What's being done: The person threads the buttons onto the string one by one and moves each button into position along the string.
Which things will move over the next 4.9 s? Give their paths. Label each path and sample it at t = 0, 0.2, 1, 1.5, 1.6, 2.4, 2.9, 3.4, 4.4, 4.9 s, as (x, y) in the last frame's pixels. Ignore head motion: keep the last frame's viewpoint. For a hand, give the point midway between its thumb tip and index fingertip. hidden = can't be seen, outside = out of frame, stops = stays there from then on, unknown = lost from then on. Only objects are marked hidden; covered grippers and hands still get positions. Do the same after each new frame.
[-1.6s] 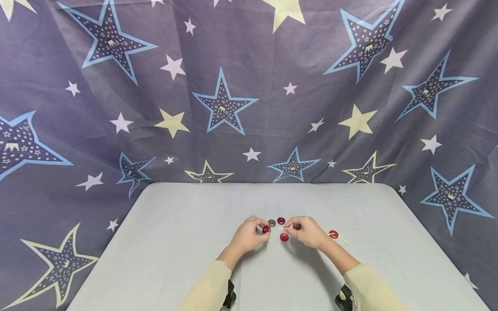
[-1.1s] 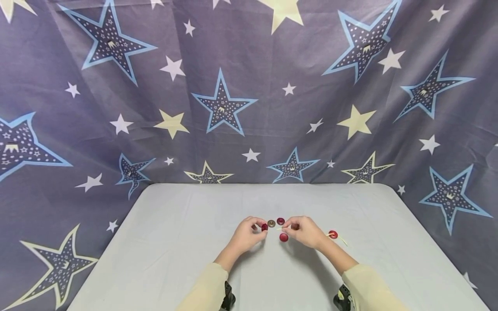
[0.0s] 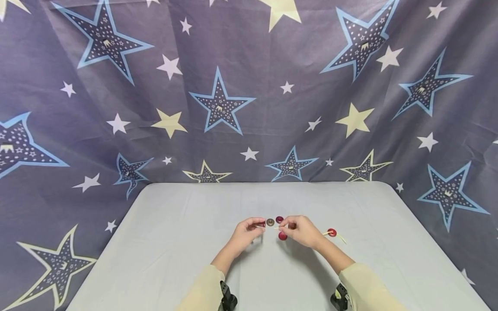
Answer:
pale yellow string: (277, 228) (276, 227) (274, 226) (273, 225) (273, 225) (320, 233) stops

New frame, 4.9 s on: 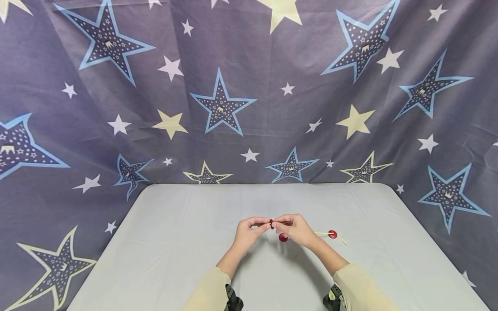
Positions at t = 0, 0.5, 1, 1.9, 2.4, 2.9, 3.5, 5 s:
dark red button: (272, 224) (271, 224) (271, 225) (272, 228) (276, 228) (281, 227) (284, 228) (294, 228)
pale yellow string: (321, 234) (320, 233) (320, 234) (321, 235) (323, 235) (275, 227) (277, 228) (287, 228)
right hand: (268, 224) (267, 226) (265, 224) (266, 229) (270, 228) (275, 228) (279, 229) (289, 228)

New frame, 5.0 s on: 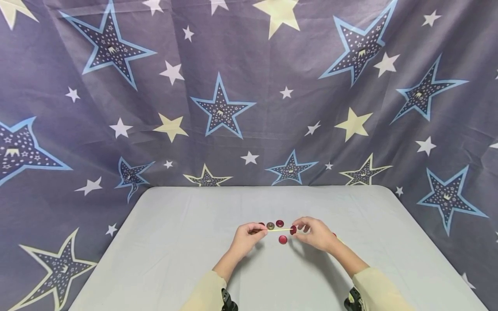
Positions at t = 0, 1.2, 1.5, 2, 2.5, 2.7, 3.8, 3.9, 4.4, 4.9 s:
dark red button: (293, 230) (297, 230) (299, 230) (303, 230) (306, 231) (307, 231) (314, 232) (315, 232) stops
pale yellow string: (286, 230) (290, 230) (292, 230) (295, 230) (297, 230) stops
right hand: (288, 230) (292, 230) (294, 230) (298, 231) (301, 231) (302, 232) (309, 232) (310, 233) stops

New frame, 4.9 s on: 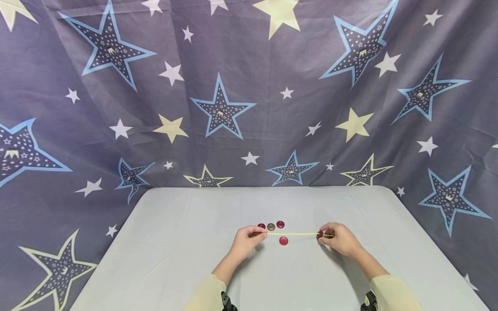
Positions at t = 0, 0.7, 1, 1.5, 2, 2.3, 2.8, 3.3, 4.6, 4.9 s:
pale yellow string: (300, 234) (300, 234) (300, 234) (300, 234) (300, 239) (301, 238) (301, 238) (301, 238) (295, 236) (285, 236)
right hand: (314, 235) (317, 235) (319, 235) (322, 235) (323, 230) (326, 225) (319, 227) (313, 228) (290, 227) (282, 229)

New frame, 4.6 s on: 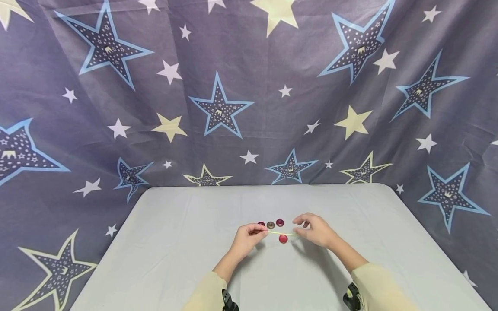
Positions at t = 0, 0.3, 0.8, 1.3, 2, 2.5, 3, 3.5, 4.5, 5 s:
pale yellow string: (294, 234) (284, 234) (275, 232) (273, 231) (273, 231) (274, 231) (278, 230) (284, 232) (306, 244) (306, 244)
left hand: (262, 231) (262, 231) (263, 230) (264, 230) (265, 231) (264, 232) (265, 234) (272, 236) (277, 238) (278, 238)
right hand: (289, 225) (281, 227) (273, 230) (267, 233) (265, 234) (268, 233) (276, 233) (282, 233) stops

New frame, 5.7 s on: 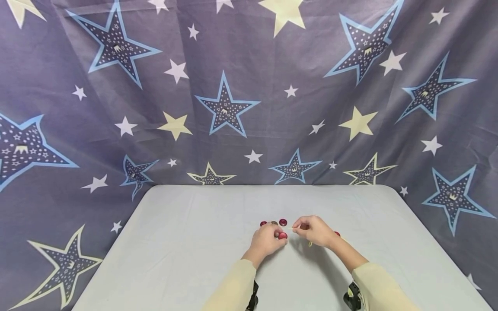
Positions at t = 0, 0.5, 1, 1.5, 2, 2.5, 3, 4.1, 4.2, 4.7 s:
bright red button: (282, 236) (280, 232) (276, 232) (271, 231) (267, 228) (270, 229) stops
pale yellow string: (310, 244) (311, 245) (310, 244) (309, 244) (286, 227) (282, 226) (279, 227) stops
left hand: (279, 238) (277, 234) (272, 233) (268, 231) (263, 229) (265, 229) stops
right hand: (288, 229) (289, 230) (287, 230) (285, 229) (282, 229) (279, 229) (275, 230) stops

